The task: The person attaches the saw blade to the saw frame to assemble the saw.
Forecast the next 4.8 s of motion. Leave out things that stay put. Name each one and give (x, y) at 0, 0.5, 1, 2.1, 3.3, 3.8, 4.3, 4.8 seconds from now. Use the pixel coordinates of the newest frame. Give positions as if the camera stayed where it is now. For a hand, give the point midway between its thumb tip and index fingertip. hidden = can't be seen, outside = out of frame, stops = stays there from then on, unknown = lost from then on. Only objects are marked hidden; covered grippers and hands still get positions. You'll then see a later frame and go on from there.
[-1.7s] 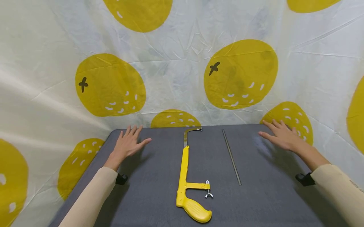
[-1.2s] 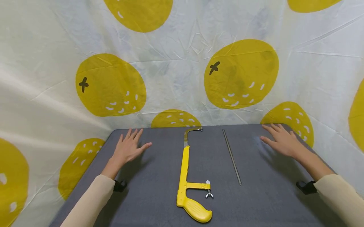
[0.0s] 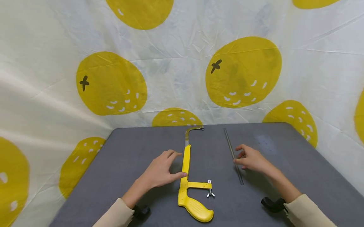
thin metal saw blade: (233, 156) (233, 157) (232, 157) (232, 158) (217, 156) (213, 154) stops
left hand: (187, 165) (205, 174) (209, 181) (202, 190) stops
right hand: (238, 157) (238, 161) (238, 165) (238, 165) (223, 162) (219, 161) stops

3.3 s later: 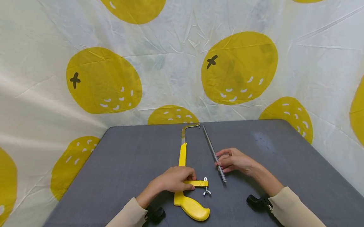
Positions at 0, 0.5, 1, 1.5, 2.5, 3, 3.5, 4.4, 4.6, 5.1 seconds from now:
thin metal saw blade: (214, 153) (209, 152) (209, 152) (208, 151) (203, 151) stops
right hand: (220, 159) (215, 158) (215, 158) (214, 157) (210, 162) (209, 160) (209, 160) (209, 162) stops

